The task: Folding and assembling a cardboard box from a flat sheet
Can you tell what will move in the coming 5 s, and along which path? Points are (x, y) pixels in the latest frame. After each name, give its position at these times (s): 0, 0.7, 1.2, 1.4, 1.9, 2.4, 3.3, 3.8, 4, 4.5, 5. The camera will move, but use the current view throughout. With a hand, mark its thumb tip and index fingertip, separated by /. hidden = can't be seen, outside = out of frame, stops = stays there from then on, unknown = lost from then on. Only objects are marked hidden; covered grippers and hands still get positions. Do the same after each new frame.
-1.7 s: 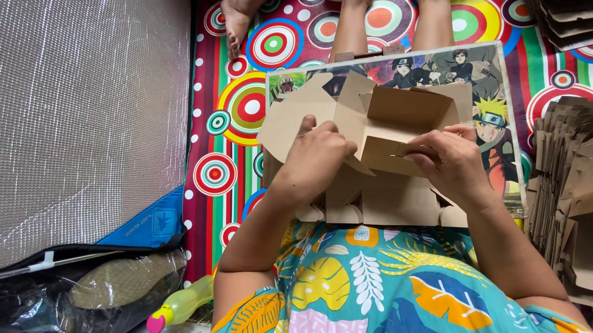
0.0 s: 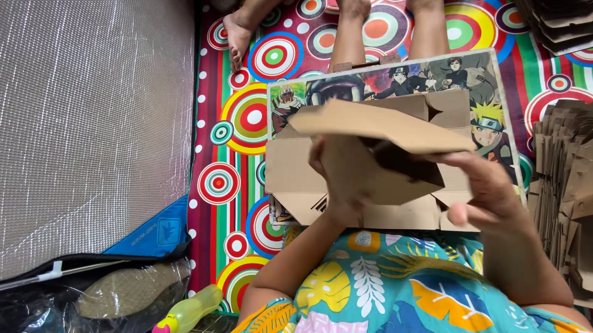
brown cardboard box: (380, 162) (378, 145) (374, 141) (379, 145) (380, 150) (382, 153) (401, 171) (404, 187) (411, 185) (400, 183) (398, 183)
left hand: (327, 166)/(363, 157) (321, 146)/(342, 131) (385, 183)/(320, 128) (385, 184)/(329, 124) (368, 172)/(324, 126) (373, 169)/(336, 120) (399, 231)/(370, 141) (401, 230)/(381, 159) (405, 233)/(400, 183) (397, 231)/(379, 183) (398, 229)/(376, 181)
right hand: (447, 217)/(431, 158) (418, 173)/(420, 170) (412, 173)/(420, 171) (415, 172)/(422, 167) (478, 220)/(458, 147) (433, 161)/(449, 162) (466, 178)/(440, 127) (436, 195)/(431, 174) (438, 202)/(421, 167) (444, 179)/(423, 177) (433, 183)/(413, 183)

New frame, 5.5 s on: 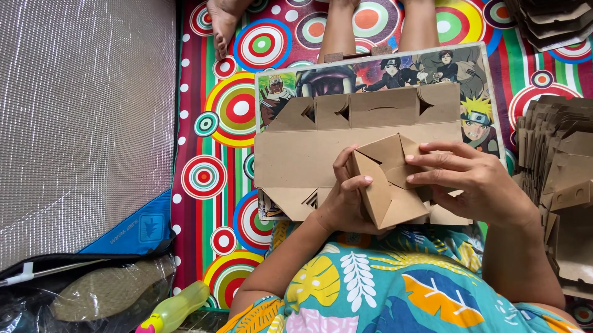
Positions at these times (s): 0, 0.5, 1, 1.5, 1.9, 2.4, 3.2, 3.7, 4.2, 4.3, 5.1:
brown cardboard box: (391, 180) (388, 176) (387, 174) (386, 180) (392, 215) hidden hidden hidden hidden hidden hidden
brown cardboard box sheet with small holes: (338, 141) (338, 141) (338, 141) (338, 141) (338, 141) (338, 141) (367, 167) (362, 177) (368, 172) (364, 165) (369, 139)
left hand: (390, 228)/(368, 182) (384, 214)/(356, 155) (378, 194)/(357, 136) (371, 161)/(370, 123) (384, 172)/(408, 185) (379, 119)/(368, 90) (386, 135)/(368, 99) (380, 137)/(391, 141) (373, 123)/(393, 119) (369, 106)/(389, 103) (386, 162)/(384, 167)
right hand: (426, 185)/(410, 182) (435, 200)/(414, 167) (428, 186)/(405, 138) (424, 157)/(409, 124) (427, 227)/(397, 165) (582, 123)/outside (462, 125)/(465, 118) (437, 137)/(429, 141) (451, 142)/(439, 118) (457, 154)/(432, 146) (417, 157)/(425, 158)

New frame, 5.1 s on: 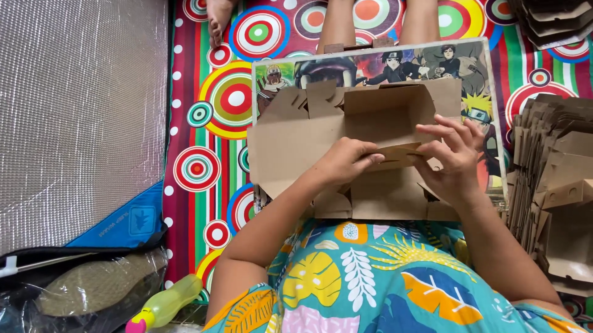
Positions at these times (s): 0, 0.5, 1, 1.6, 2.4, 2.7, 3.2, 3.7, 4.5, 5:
brown cardboard box sheet with small holes: (366, 134) (367, 134) (360, 127) (382, 121) (388, 120) (388, 140) (377, 138) (386, 140) (389, 146) (385, 147)
left hand: (381, 157)/(378, 162) (343, 233)/(347, 176) (340, 164)/(338, 167) (387, 192)/(378, 152) (348, 201)/(298, 143) (383, 205)/(315, 120) (368, 178)/(323, 119) (382, 197)/(353, 124) (372, 181)/(344, 115) (375, 177)/(346, 115)
right hand: (411, 153)/(420, 154) (402, 157)/(404, 153) (385, 164)/(391, 161) (382, 174)/(389, 171) (397, 162)/(398, 160) (405, 147)/(406, 137) (389, 189)/(392, 183) (399, 181)/(414, 158) (421, 170)/(432, 166) (406, 167)/(420, 166)

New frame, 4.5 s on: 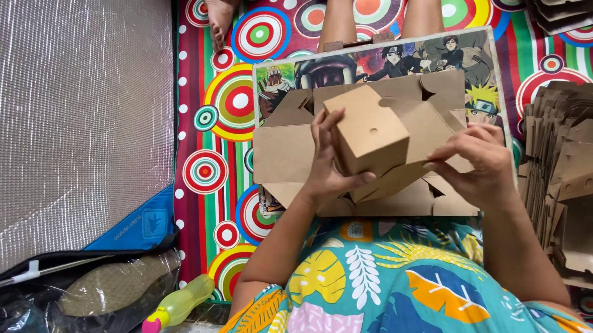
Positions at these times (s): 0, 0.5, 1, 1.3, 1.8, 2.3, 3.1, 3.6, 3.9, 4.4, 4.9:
brown cardboard box sheet with small holes: (378, 141) (376, 140) (373, 143) (377, 144) (379, 154) (388, 168) (384, 156) (387, 156) (386, 160) (387, 170) (386, 181)
left hand: (372, 177)/(341, 112) (374, 173)/(343, 112) (365, 169)/(337, 113) (363, 169)/(342, 113) (360, 165)/(355, 113) (368, 180)/(361, 127) (361, 166)/(347, 115) (367, 178)/(362, 126) (371, 192)/(359, 129) (385, 247)/(377, 174) (379, 234)/(349, 163)
right hand: (423, 164)/(434, 158) (408, 161)/(421, 159) (399, 168)/(414, 169) (401, 165)/(416, 167) (407, 175)/(421, 176) (412, 172)/(424, 172) (420, 165)/(438, 164) (410, 175)/(425, 173) (411, 180)/(425, 180) (421, 157)/(415, 103) (424, 123)/(395, 121)

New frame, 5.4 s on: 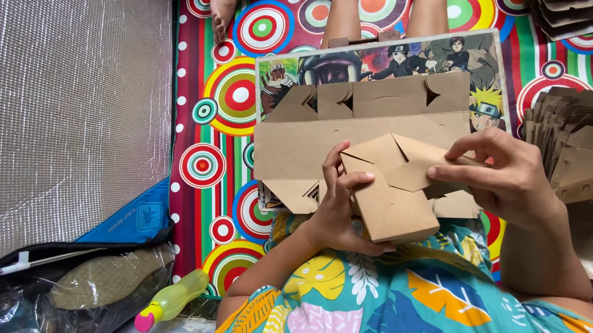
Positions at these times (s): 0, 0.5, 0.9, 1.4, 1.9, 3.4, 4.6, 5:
brown cardboard box sheet with small holes: (394, 185) (383, 178) (389, 183) (391, 149) (388, 152) (393, 153) (396, 156) (389, 157)
left hand: (388, 251)/(369, 178) (387, 236)/(371, 166) (372, 206)/(356, 143) (359, 179)/(348, 130) (372, 178)/(339, 121) (389, 193)/(350, 123) (384, 190)/(354, 128) (392, 209)/(352, 128)
right hand: (462, 162)/(431, 170) (434, 227)/(404, 176) (458, 228)/(419, 167) (405, 193)/(419, 180) (431, 156)/(449, 160) (431, 156)/(441, 161) (432, 153)/(438, 154) (438, 212)/(450, 161)

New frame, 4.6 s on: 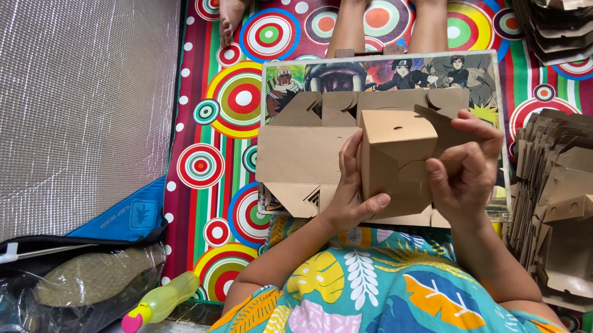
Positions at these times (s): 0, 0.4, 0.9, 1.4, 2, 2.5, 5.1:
brown cardboard box sheet with small holes: (398, 162) (393, 162) (373, 180) (374, 182) (353, 182) (354, 182) hidden
left hand: (386, 195)/(359, 134) (392, 213)/(357, 133) (354, 216)/(351, 159) (340, 188)/(353, 159) (351, 221)/(320, 180) (323, 207)/(316, 179) (384, 112)/(372, 83)
right hand: (434, 161)/(439, 163) (439, 216)/(452, 168) (414, 227)/(402, 193) (387, 211)/(406, 176) (373, 200)/(389, 180) (383, 200)/(401, 189) (579, 143)/outside

